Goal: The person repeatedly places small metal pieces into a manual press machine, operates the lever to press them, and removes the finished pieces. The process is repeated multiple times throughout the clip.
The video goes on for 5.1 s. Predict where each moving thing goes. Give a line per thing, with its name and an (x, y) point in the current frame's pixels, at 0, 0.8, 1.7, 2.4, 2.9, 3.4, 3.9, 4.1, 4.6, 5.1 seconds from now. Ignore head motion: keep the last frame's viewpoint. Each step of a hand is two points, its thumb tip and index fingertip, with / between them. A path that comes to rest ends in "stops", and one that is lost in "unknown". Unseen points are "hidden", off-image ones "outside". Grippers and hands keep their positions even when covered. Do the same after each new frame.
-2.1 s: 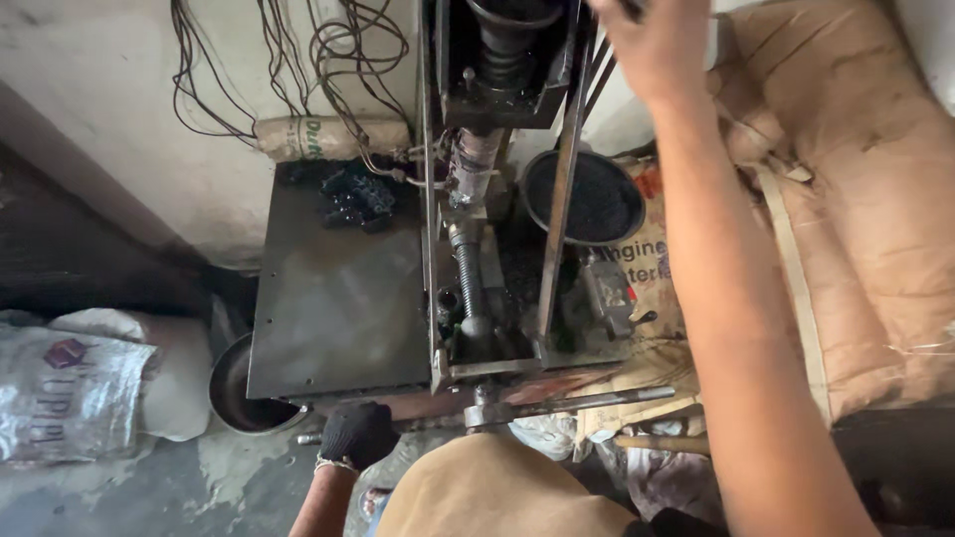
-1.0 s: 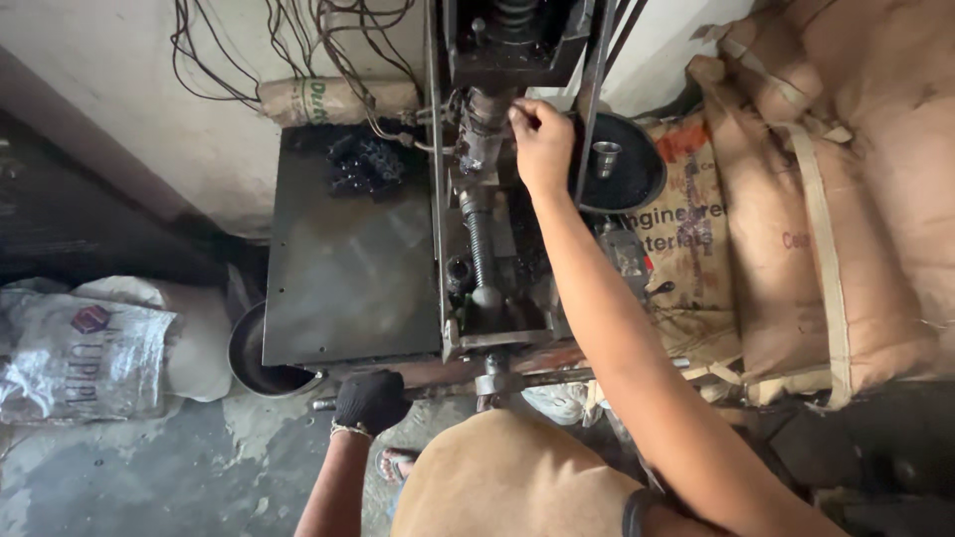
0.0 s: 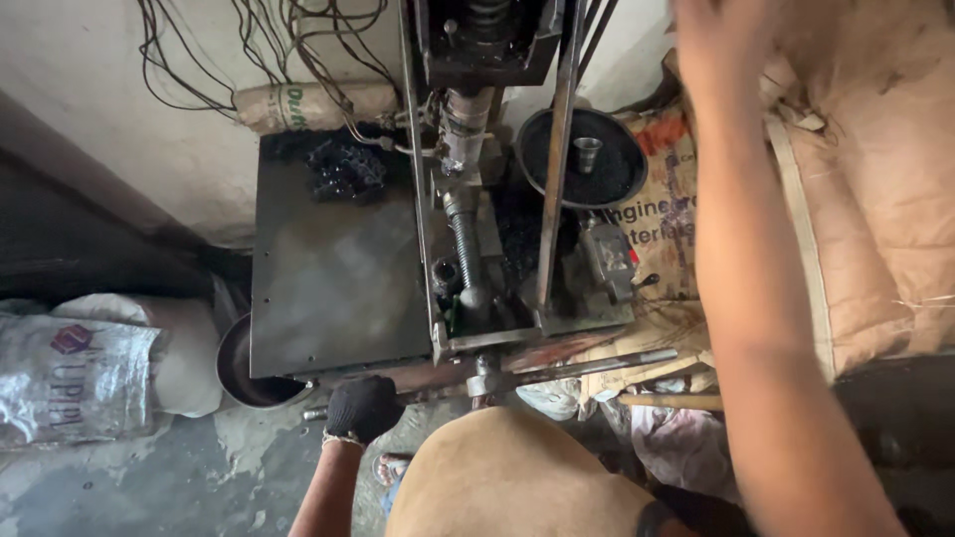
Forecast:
steel vise screw crossbar handle: (486, 385) (495, 384) (496, 390) (502, 379) (509, 380) (514, 384) (515, 387) (518, 384) (513, 375) (518, 383)
left hand: (405, 401)/(387, 401) (407, 401)/(394, 404) (405, 413)/(393, 411) (397, 412)/(383, 405) (381, 400)/(369, 403) (385, 401)/(373, 403) (386, 407)/(373, 407) (386, 405)/(374, 408) (390, 405)/(376, 407) (396, 407)/(386, 410)
right hand: outside (625, 218)/(629, 218) (637, 222)/(642, 225) (630, 252)/(649, 260) (662, 273)/(666, 268) (499, 194)/(497, 161) (500, 180)/(499, 174) (540, 154)/(539, 154) (739, 244)/(745, 258) (794, 312)/(747, 322)

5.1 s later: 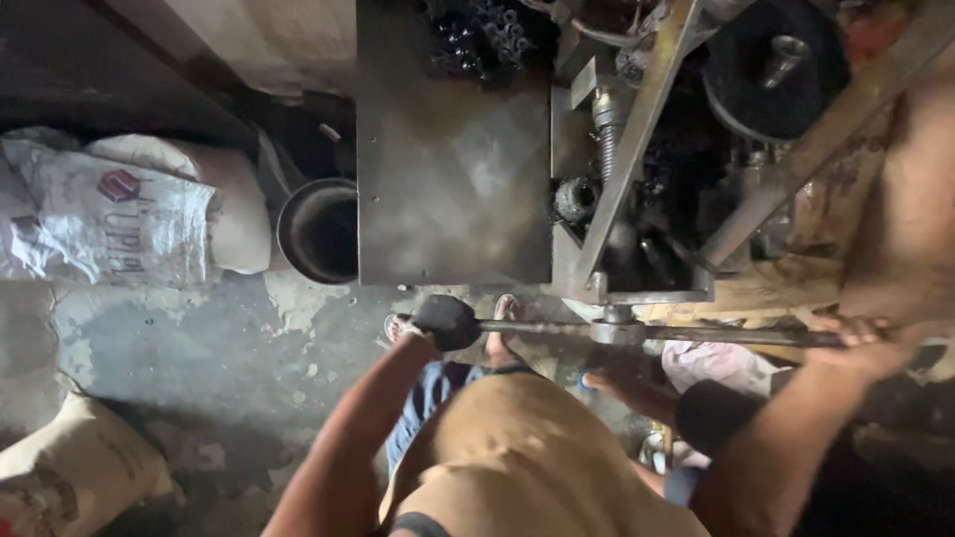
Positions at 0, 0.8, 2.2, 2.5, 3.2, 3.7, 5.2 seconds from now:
steel vise screw crossbar handle: (616, 331) (586, 336) (609, 341) stops
thick metal mold block: hidden hidden (588, 76) (564, 85) (431, 224) (464, 192) (395, 232)
metal mold plate with cavities: hidden hidden hidden hidden (448, 226) (481, 200) (453, 206)
left hand: (475, 327)/(461, 327) (434, 281)/(441, 269) (601, 72)/(566, 50) (574, 91)/(553, 73) (447, 259)/(409, 183) (476, 222)/(463, 156) (399, 271)/(383, 187)
right hand: (946, 321)/(893, 323) (500, 319)/(503, 316) (634, 104)/(624, 112) (699, 90)/(691, 82) (620, 247)/(623, 240) (623, 243)/(627, 234) (415, 231)/(421, 233)

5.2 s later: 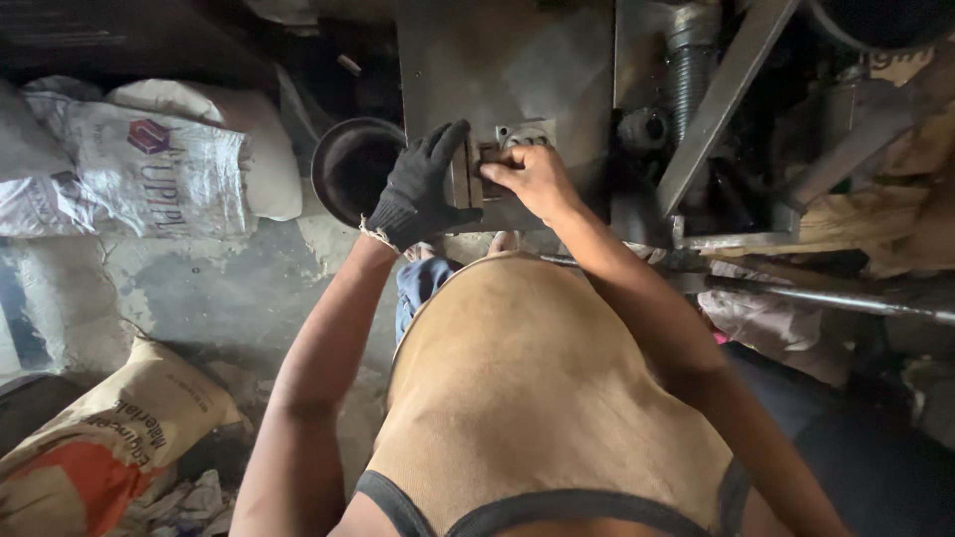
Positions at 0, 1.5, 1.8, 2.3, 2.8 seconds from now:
thick metal mold block: (472, 173) (473, 175) (469, 170) (504, 166) (624, 36)
metal mold plate with cavities: (527, 140) (525, 165) (507, 171) (518, 175) (636, 46)
left hand: (475, 215)/(460, 122) (479, 218)/(453, 143) (478, 210)/(455, 133) (519, 190)/(484, 152) (627, 68)/(602, 30)
right hand: (486, 170)/(490, 171) (559, 199)/(526, 134) (511, 210)/(490, 142) (622, 219)/(633, 197) (716, 197)/(729, 187)

